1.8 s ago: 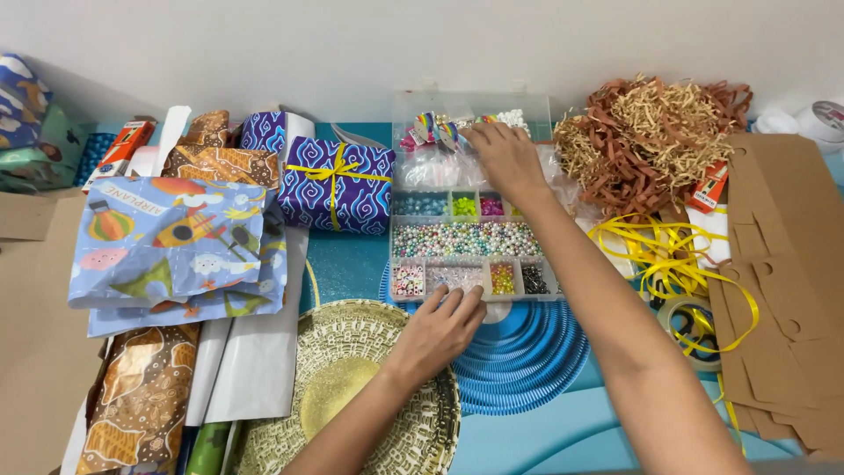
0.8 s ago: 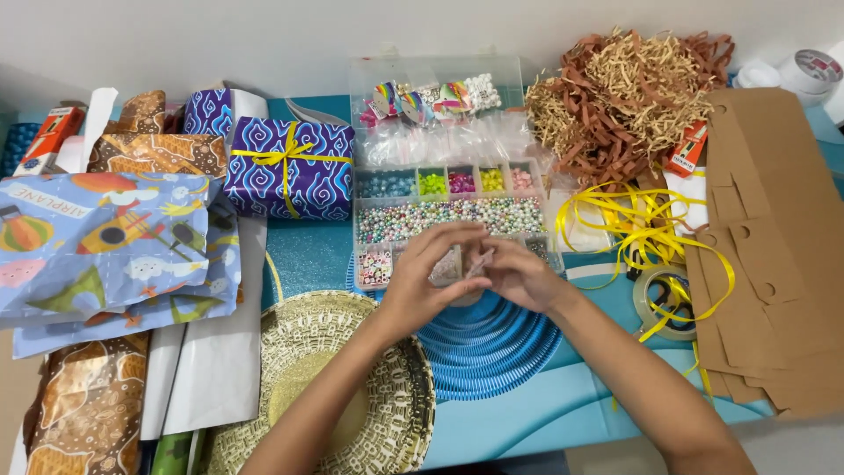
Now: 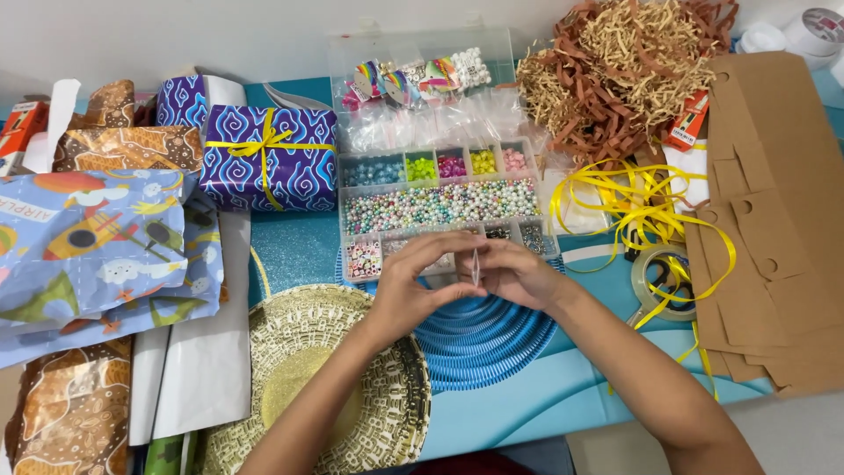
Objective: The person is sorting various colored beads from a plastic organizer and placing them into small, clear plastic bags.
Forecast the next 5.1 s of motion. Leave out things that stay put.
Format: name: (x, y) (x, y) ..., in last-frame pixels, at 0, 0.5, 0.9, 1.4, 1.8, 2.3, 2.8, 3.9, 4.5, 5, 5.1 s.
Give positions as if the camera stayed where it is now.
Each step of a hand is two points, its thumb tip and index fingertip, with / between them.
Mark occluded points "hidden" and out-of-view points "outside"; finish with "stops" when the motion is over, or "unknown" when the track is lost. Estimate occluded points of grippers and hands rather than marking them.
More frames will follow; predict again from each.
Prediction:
small clear zip bag: (476, 267) (446, 274) (451, 273) (446, 286) (451, 289) (449, 289) (458, 293) stops
left hand: (485, 291)/(484, 240) (450, 278)/(433, 256) (450, 277)/(431, 266) (435, 258)/(471, 272) (441, 274)/(471, 278) (443, 274)/(470, 273) (449, 277)/(476, 277) (449, 273)/(482, 282) stops
right hand: (477, 256)/(463, 262) (456, 281)/(456, 271) (448, 284)/(448, 271) (460, 270)/(458, 273) (457, 279)/(456, 279) (455, 281)/(459, 279) (485, 242)/(488, 242) (525, 188)/(520, 189) (506, 212)/(500, 203) (498, 211)/(500, 206) (498, 210)/(500, 205)

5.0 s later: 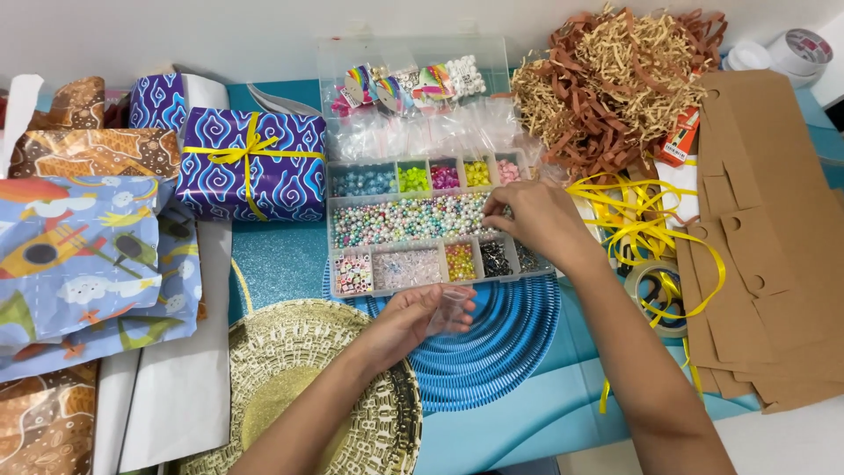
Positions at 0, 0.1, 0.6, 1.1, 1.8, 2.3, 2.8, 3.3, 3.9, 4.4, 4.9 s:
right hand: (492, 224)/(494, 218) (491, 223)/(493, 217) (492, 215)/(504, 210) (460, 292)/(460, 286) (508, 203)/(505, 197) (486, 216)/(491, 209) (496, 217)/(502, 210) (469, 277)/(464, 270) (459, 284)/(460, 281) (460, 290)/(467, 284) (469, 303)/(469, 294)

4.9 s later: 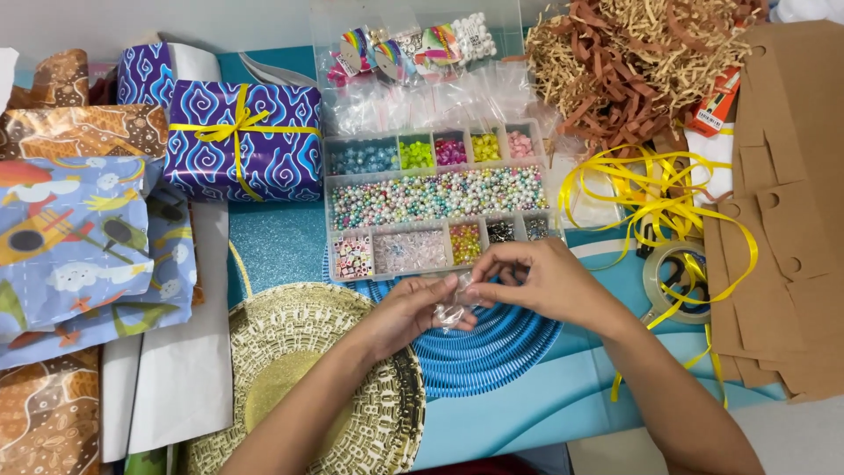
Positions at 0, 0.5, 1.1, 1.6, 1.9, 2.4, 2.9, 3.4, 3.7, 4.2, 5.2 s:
right hand: (472, 293)/(473, 283) (476, 292)/(474, 281) (470, 277)/(468, 256) (492, 210)/(475, 199) (532, 199)/(520, 196) (519, 204)/(494, 193) (510, 204)/(498, 203) (506, 213)/(505, 209) (509, 211)/(508, 208) (503, 208)/(493, 206) (509, 234)/(503, 199)

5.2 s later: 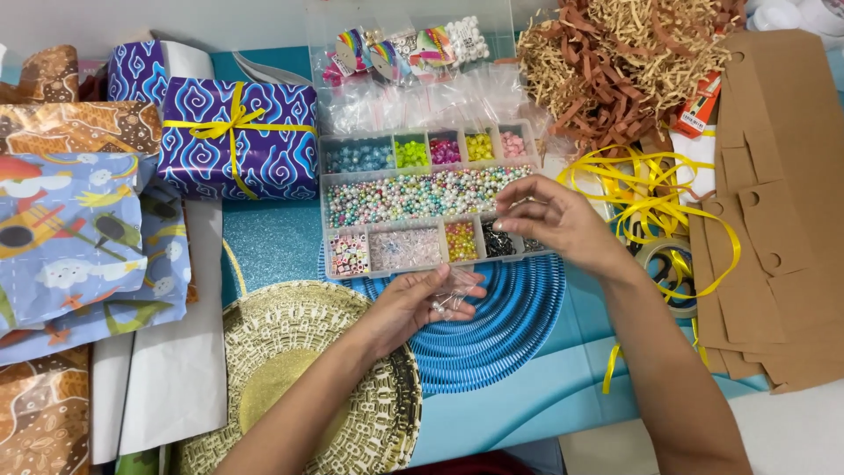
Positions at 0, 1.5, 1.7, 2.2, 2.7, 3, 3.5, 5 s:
right hand: (505, 231)/(499, 197) (491, 193)/(489, 184) (486, 195)/(490, 188) (476, 203)/(469, 200) (501, 191)/(497, 188) (480, 204)/(485, 194) (471, 254)/(469, 240) (466, 268)/(468, 263)

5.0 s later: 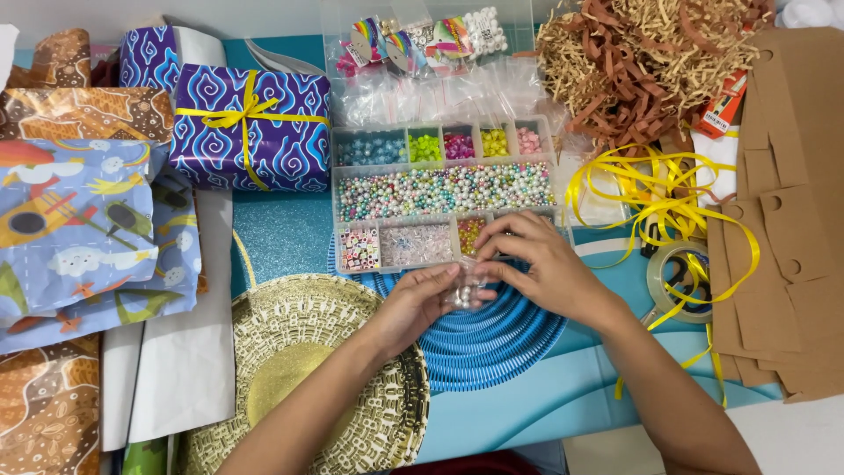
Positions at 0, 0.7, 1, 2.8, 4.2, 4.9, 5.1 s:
right hand: (477, 268)/(479, 263) (474, 208)/(462, 203) (444, 196)/(456, 203) unknown

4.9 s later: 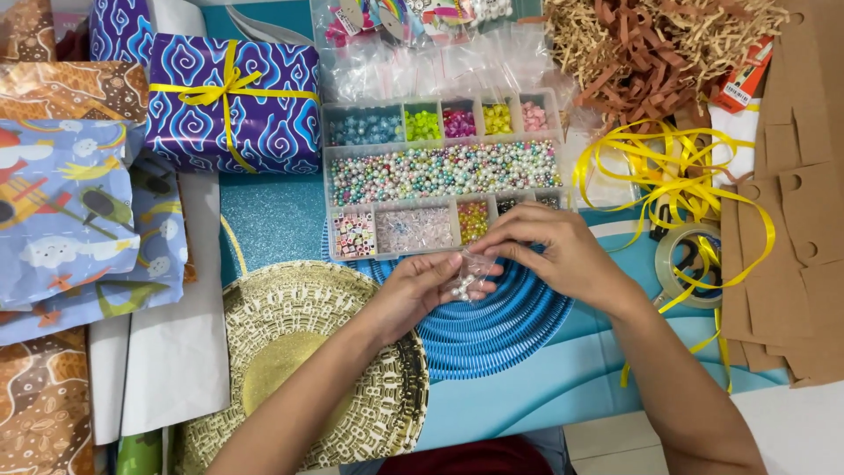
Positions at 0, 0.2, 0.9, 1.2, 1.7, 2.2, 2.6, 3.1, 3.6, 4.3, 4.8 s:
right hand: (487, 247)/(477, 247) (475, 259)/(478, 249) (473, 261)/(483, 259) (474, 263)/(481, 265) (477, 262)/(484, 250) (419, 186)/(410, 185) (448, 175)/(449, 175) (411, 180)/(420, 171) (461, 217)/(460, 210) (481, 250)/(478, 243) (504, 208)/(499, 198)

